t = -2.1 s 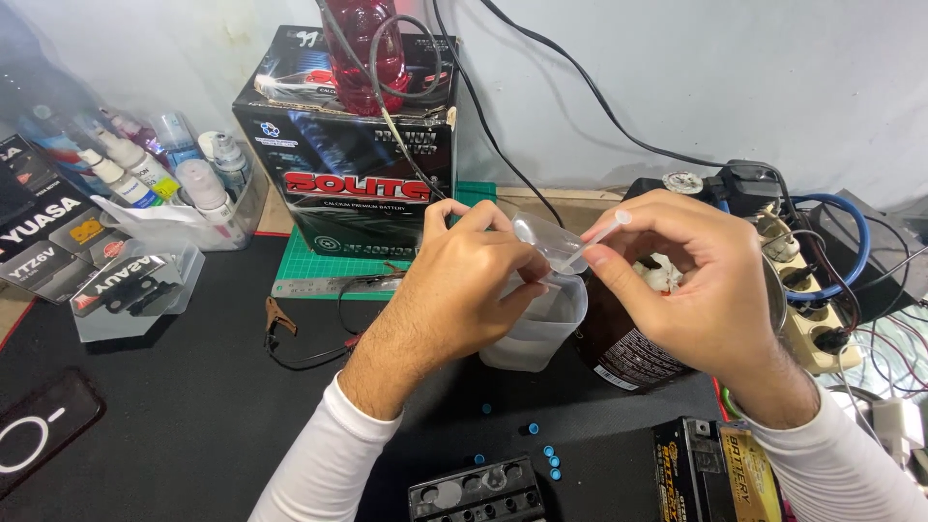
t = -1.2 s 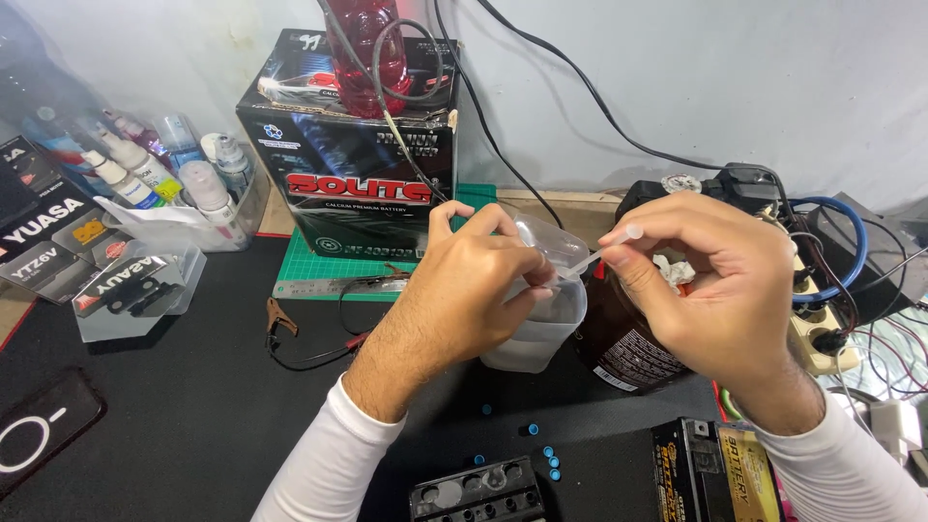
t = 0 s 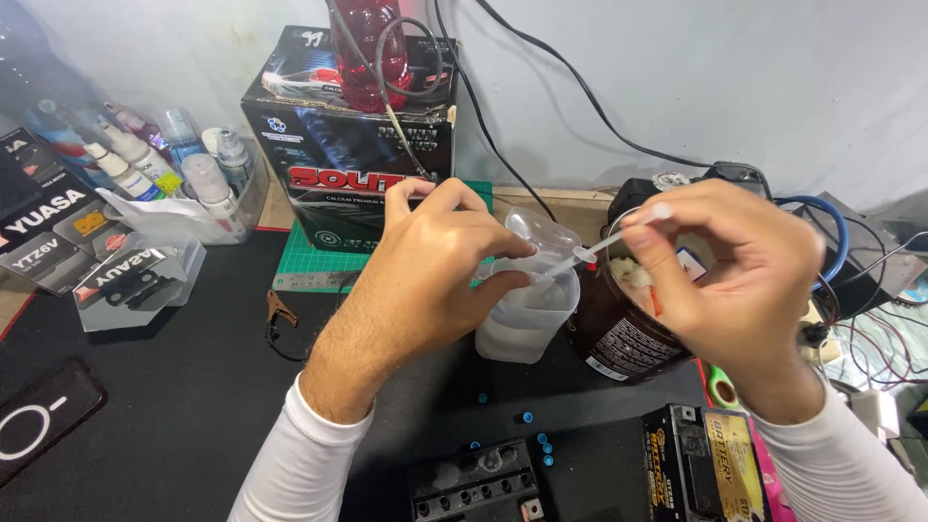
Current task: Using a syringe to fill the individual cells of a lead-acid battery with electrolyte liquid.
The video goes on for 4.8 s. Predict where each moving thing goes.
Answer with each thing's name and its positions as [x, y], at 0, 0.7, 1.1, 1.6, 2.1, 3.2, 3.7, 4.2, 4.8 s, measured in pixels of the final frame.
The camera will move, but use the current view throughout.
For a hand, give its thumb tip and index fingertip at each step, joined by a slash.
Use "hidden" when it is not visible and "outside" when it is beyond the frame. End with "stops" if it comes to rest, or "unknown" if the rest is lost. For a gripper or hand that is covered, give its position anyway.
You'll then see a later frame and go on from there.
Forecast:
clear plastic syringe: [583, 255] [590, 429] [534, 469] [518, 482] [500, 491] [490, 504] [489, 513] stops
left hand: [526, 288]/[524, 254] [532, 462]/[513, 437] outside outside [462, 521]/[466, 507] [484, 513]/[479, 505] stops
right hand: [631, 214]/[640, 226] [673, 374]/[688, 353] [579, 412]/[588, 418] [553, 432]/[569, 435] [516, 458]/[534, 453] [496, 476]/[511, 478] [508, 463]/[515, 488] [513, 473]/[512, 492] [502, 495]/[496, 510]

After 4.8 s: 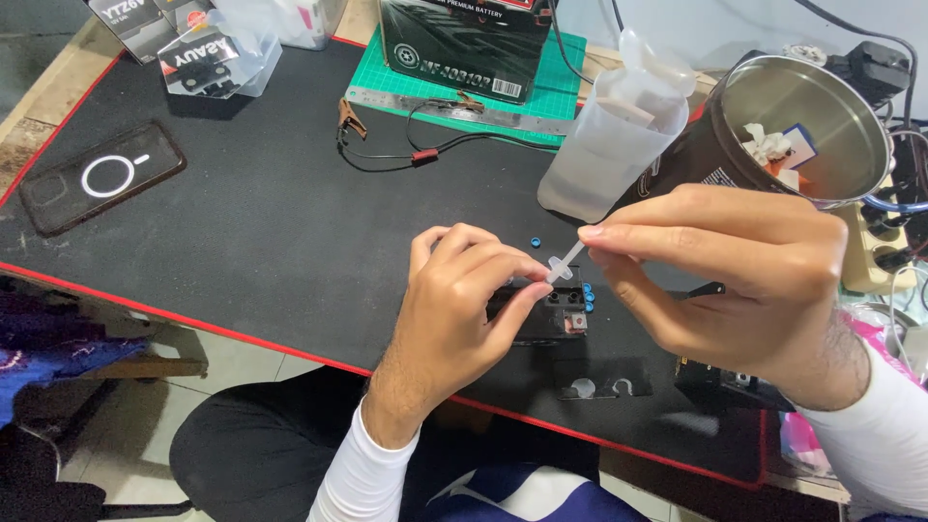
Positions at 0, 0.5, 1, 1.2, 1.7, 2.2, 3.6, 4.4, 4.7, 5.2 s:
left hand: [544, 284]/[541, 283] [542, 285]/[541, 286] [543, 284]/[541, 285] [543, 285]/[541, 284] [543, 286]/[539, 284] [543, 283]/[537, 285] [571, 243]/[567, 254] [548, 219]/[561, 258] [553, 238]/[549, 273] [554, 257]/[547, 299]
right hand: [593, 235]/[590, 237] [577, 254]/[571, 238] [587, 261]/[569, 254] [585, 265]/[565, 258] [584, 272]/[558, 268] [675, 193]/[703, 247] [536, 280]/[582, 277] [547, 273]/[579, 284] stops

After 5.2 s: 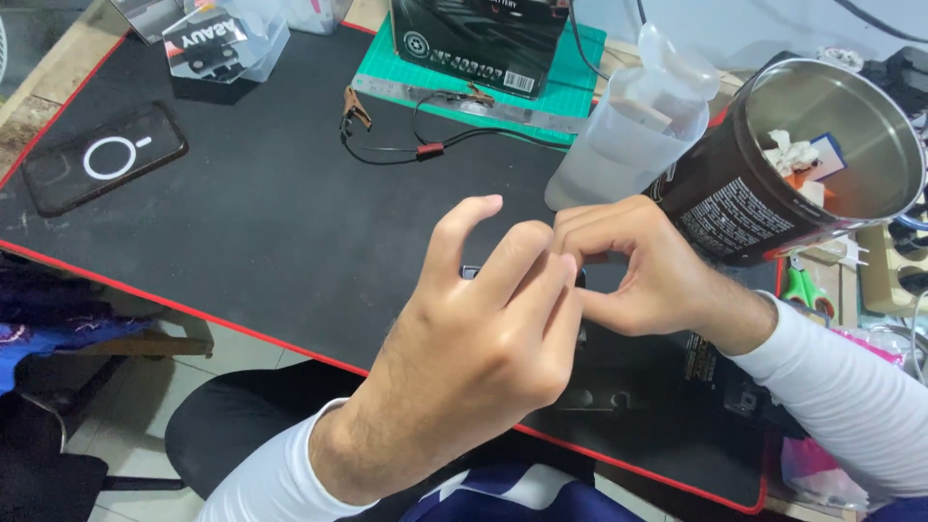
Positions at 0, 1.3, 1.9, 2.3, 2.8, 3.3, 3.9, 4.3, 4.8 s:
clear plastic syringe: hidden [731, 85] [765, 2] [693, 36] [668, 47] [669, 60] [671, 67] [674, 68] [672, 76]
left hand: [547, 270]/[539, 312] [623, 206]/[629, 149] [726, 71]/outside [666, 96]/[701, 12] [632, 80]/[655, 43] [657, 86]/[633, 80] [654, 92]/[634, 90] [651, 110]/[635, 96] [647, 112]/[622, 109]
right hand: [539, 284]/[578, 300] [675, 103]/[713, 100] [725, 17]/[767, 7] [700, 59]/[689, 61] [680, 32]/[687, 13] [687, 36]/[687, 35] [702, 43]/[691, 39] [704, 63]/[711, 58] [690, 77]/[711, 66]

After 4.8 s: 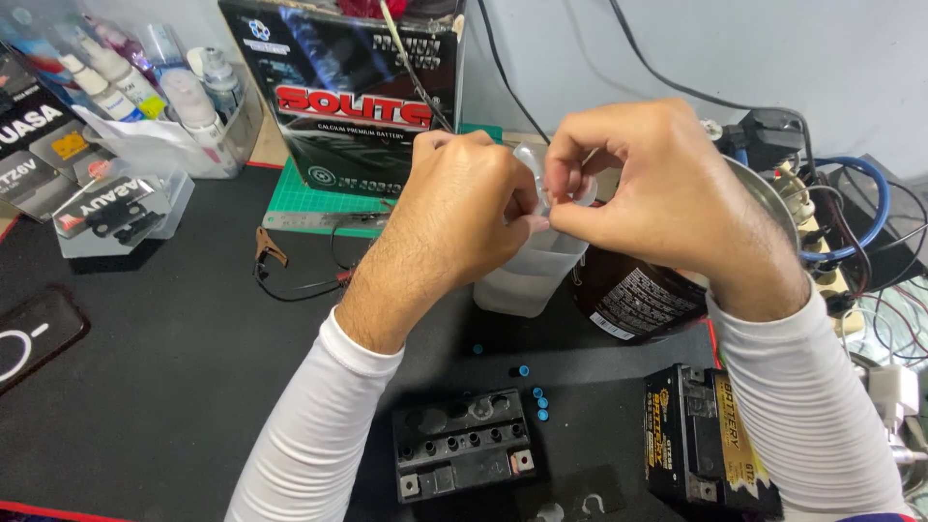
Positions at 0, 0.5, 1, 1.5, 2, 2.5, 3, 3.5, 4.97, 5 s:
clear plastic syringe: [544, 203] [551, 195] [542, 183] stops
left hand: [537, 225]/[512, 229] [544, 230]/[521, 223] [546, 215]/[515, 212] [526, 196]/[515, 202] [540, 206]/[518, 199] [537, 208]/[517, 201] [535, 206]/[514, 205] [533, 206]/[516, 208] [526, 217]/[524, 206] [526, 217]/[525, 206]
right hand: [555, 212]/[567, 206] [587, 157]/[598, 155] [564, 156]/[553, 141] [566, 167]/[555, 155] [590, 94]/[645, 96] [592, 87]/[646, 98] [585, 88]/[652, 88] stops

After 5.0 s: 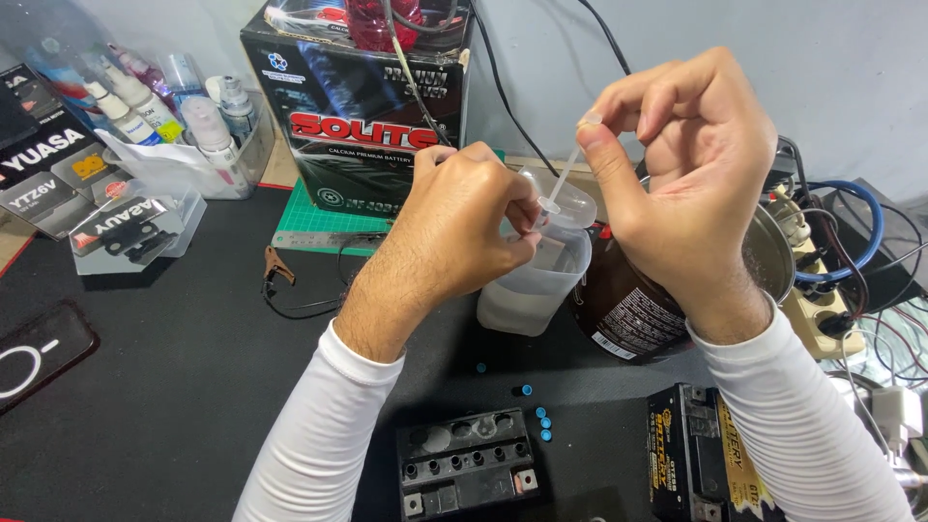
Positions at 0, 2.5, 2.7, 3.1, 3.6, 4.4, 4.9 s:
clear plastic syringe: [548, 206] [592, 403] [541, 469] [505, 470] [498, 466] [502, 465] [508, 472]
left hand: [528, 238]/[527, 227] [562, 426]/[555, 450] [518, 459]/[521, 482] [501, 460]/[497, 458] [496, 459]/[492, 463] [498, 464]/[496, 465] [502, 471]/[499, 462]
right hand: [585, 118]/[649, 124] [681, 276]/[687, 251] [574, 358]/[707, 387] [501, 397]/[605, 440] [493, 399]/[583, 436] [503, 411]/[574, 437] [509, 437]/[521, 432]

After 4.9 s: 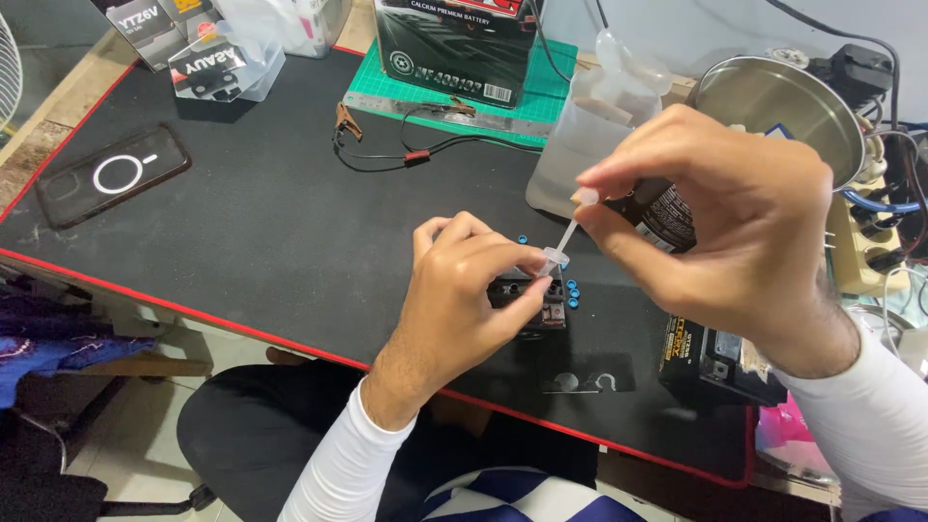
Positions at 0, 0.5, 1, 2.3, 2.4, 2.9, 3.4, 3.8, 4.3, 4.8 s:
left hand: [542, 282]/[542, 268] [541, 281]/[544, 269] [540, 282]/[542, 270] [533, 276]/[541, 274] [533, 276]/[540, 275] [535, 274]/[541, 275] [536, 275]/[540, 274] [538, 278]/[540, 271] [494, 269]/[571, 233] [569, 240]/[562, 246]
right hand: [570, 200]/[585, 186] [577, 209]/[583, 201] [596, 218]/[575, 226] [577, 238]/[563, 258] [574, 240]/[565, 261] [571, 238]/[569, 263] [568, 239]/[576, 265] [546, 264]/[542, 245] [546, 259]/[567, 270] [557, 254]/[560, 270]

